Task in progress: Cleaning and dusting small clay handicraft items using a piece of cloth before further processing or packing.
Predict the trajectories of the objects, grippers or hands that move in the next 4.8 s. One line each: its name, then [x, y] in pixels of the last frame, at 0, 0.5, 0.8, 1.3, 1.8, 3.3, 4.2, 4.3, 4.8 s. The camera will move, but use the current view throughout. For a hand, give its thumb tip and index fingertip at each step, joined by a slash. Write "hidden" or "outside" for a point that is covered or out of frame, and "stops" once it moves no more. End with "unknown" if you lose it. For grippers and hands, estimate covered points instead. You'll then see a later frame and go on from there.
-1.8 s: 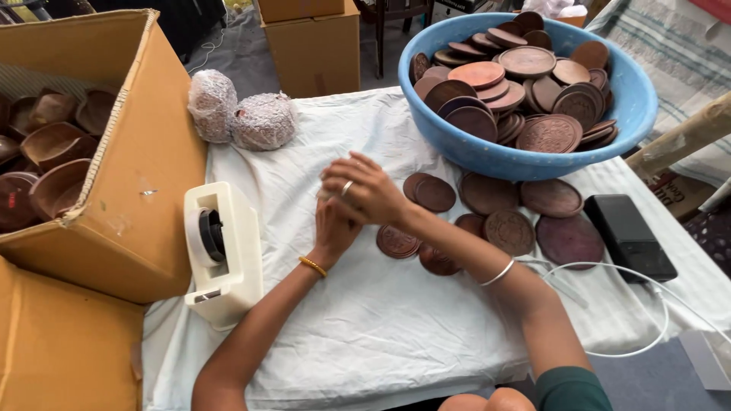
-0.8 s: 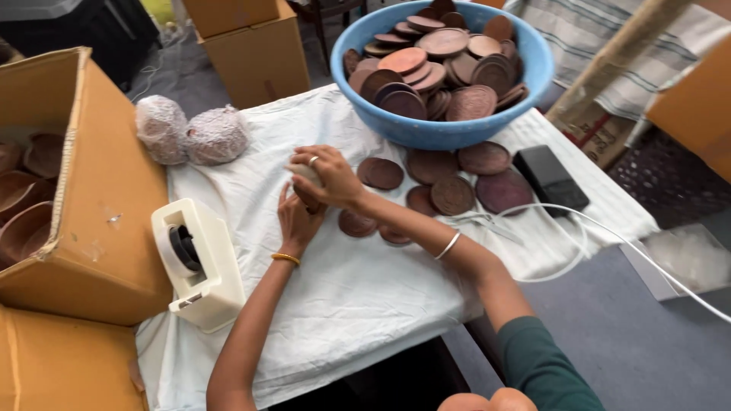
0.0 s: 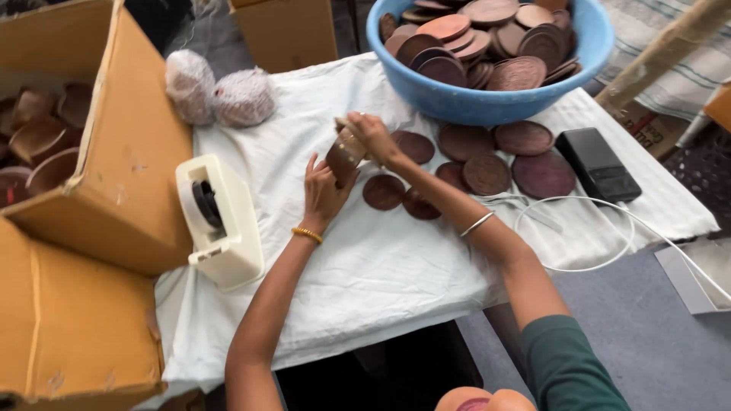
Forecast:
brown clay coaster holder: [345, 159] [332, 172] [336, 169] [335, 159] [329, 169] [335, 161] [331, 157] stops
small beige cloth: [347, 128] [328, 143] [314, 154] [337, 126] hidden [344, 127] [332, 128] [344, 131] [337, 127]
left hand: [356, 171]/[351, 169] [350, 174]/[340, 158] [351, 176]/[345, 176] [355, 171]/[343, 177] [346, 178]/[336, 181] [362, 171]/[321, 137] [349, 164]/[313, 141] stops
right hand: [350, 116]/[341, 129] [314, 169]/[310, 158] [319, 154]/[317, 153] [344, 118]/[335, 134] [316, 157]/[309, 141] [332, 123]/[345, 142] [329, 126]/[331, 133] [342, 111]/[340, 133] [338, 105]/[333, 133]

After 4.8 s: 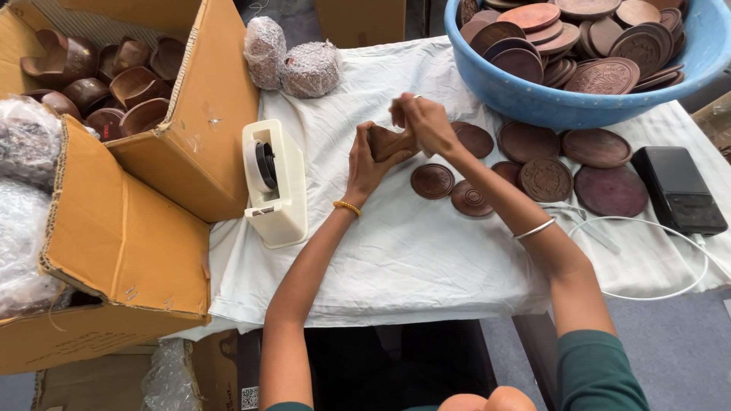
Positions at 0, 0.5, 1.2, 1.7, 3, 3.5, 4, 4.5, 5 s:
small beige cloth: [400, 113] [419, 120] [400, 112] [386, 106] hidden [428, 143] [418, 131] [408, 117] [381, 114]
left hand: [409, 152]/[375, 125] [409, 154]/[378, 127] [404, 152]/[381, 136] [407, 153]/[382, 133] [390, 148]/[379, 130] [410, 158]/[390, 140] [402, 159]/[393, 153] [416, 162]/[405, 156] [409, 158]/[391, 160]
right hand: [406, 91]/[393, 118] [419, 89]/[404, 117] [382, 112]/[381, 110] [391, 100]/[385, 114] [364, 140]/[359, 132] [424, 105]/[404, 114] [367, 146]/[364, 136] [408, 99]/[394, 117] [387, 115]/[384, 112]

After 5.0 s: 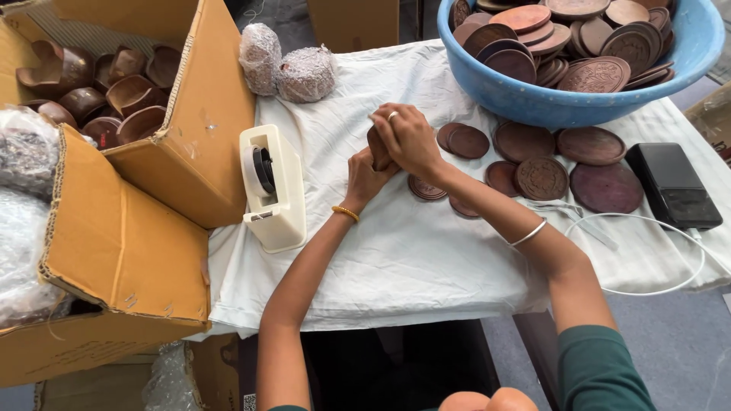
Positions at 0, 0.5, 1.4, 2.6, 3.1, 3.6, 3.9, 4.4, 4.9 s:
brown clay coaster holder: [379, 145] [386, 148] [401, 136] [391, 148] [395, 145] [375, 149] [374, 141] [386, 133] [395, 133]
small beige cloth: [373, 119] [380, 120] hidden hidden [419, 140] [377, 132] [377, 132] [364, 126] [359, 126]
left hand: [403, 161]/[385, 164] [407, 163]/[394, 162] [400, 163]/[386, 145] [403, 169]/[392, 149] [406, 172]/[388, 172] [395, 172]/[392, 160] [382, 165]/[389, 146] [348, 132]/[379, 124] [348, 138]/[375, 125]
right hand: [379, 120]/[376, 117] [382, 116]/[378, 124] [356, 164]/[360, 151] [360, 165]/[365, 152] [415, 102]/[397, 121] [374, 143]/[377, 115] [379, 150]/[380, 135] [374, 150]/[360, 126] [366, 161]/[357, 130]

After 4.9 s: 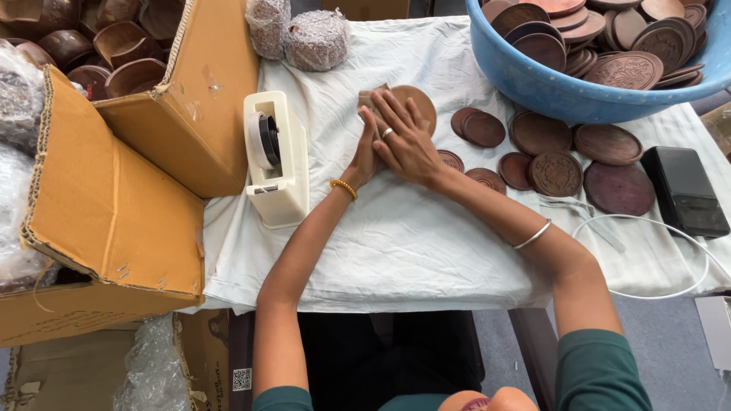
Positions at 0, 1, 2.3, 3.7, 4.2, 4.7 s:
brown clay coaster holder: [408, 112] [393, 122] [376, 107] [389, 116] [369, 100] [392, 119]
small beige cloth: [372, 100] [382, 111] [392, 108] [407, 98] [389, 97] [407, 102]
left hand: [360, 112]/[387, 101] [403, 149]/[402, 124] [394, 127]/[395, 122] [416, 145]/[397, 144] [393, 124]/[391, 117] [402, 142]/[393, 143]
right hand: [376, 138]/[370, 104] [393, 138]/[379, 102] [398, 124]/[395, 89] [409, 112]/[405, 80] [396, 117]/[399, 84] [409, 113]/[407, 85]

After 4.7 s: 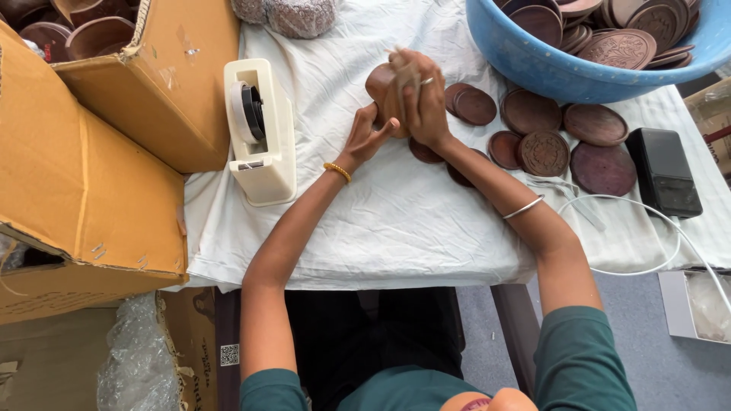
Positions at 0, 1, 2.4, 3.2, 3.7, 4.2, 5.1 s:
brown clay coaster holder: [386, 94] [386, 81] [416, 96] [398, 102] [404, 94] [389, 100] [379, 106]
small beige cloth: [404, 75] [416, 69] [421, 64] [386, 74] [429, 83] [388, 75] [369, 97]
left hand: [397, 118]/[386, 120] [417, 141]/[401, 109] [405, 134]/[402, 129] [405, 128]/[394, 125] [414, 120]/[393, 77] [410, 117]/[375, 67] [401, 121]/[385, 92]
right hand: [406, 87]/[404, 56] [418, 70]/[411, 88] [436, 47]/[418, 66] [394, 72]/[385, 71] [434, 53]/[411, 70] [399, 71]/[396, 70] [377, 91]/[374, 78]

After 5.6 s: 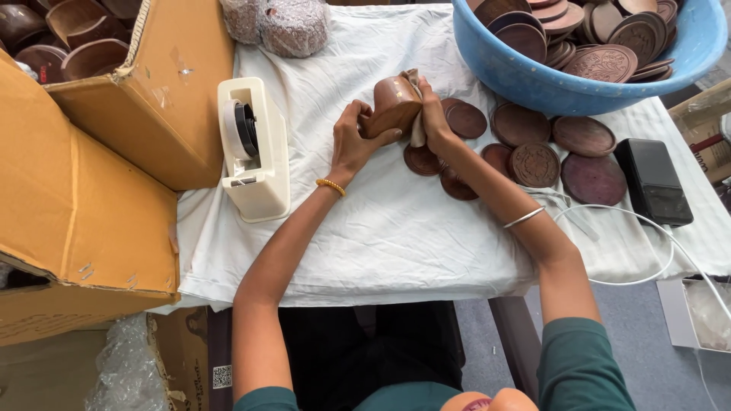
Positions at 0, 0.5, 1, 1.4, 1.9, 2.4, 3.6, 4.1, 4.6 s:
brown clay coaster holder: [394, 105] [382, 118] [396, 102] [394, 107] [402, 102] [396, 112] [401, 110] [393, 113] [388, 121]
small beige cloth: [417, 103] [361, 113] [419, 97] [415, 79] [359, 122] [404, 84] [424, 106] [400, 81] [375, 95]
left hand: [400, 133]/[373, 119] [392, 135]/[382, 118] [401, 133]/[383, 116] [402, 132]/[384, 114] [396, 131]/[388, 110] [404, 136]/[392, 125] [399, 131]/[386, 105] [394, 133]/[378, 114] [392, 134]/[383, 117]
right hand: [424, 76]/[404, 82] [363, 116]/[362, 104] [430, 73]/[404, 78] [432, 75]/[413, 77] [362, 130]/[356, 117] [419, 70]/[395, 79] [433, 80]/[418, 91] [408, 71]/[405, 80] [374, 104]/[371, 93]

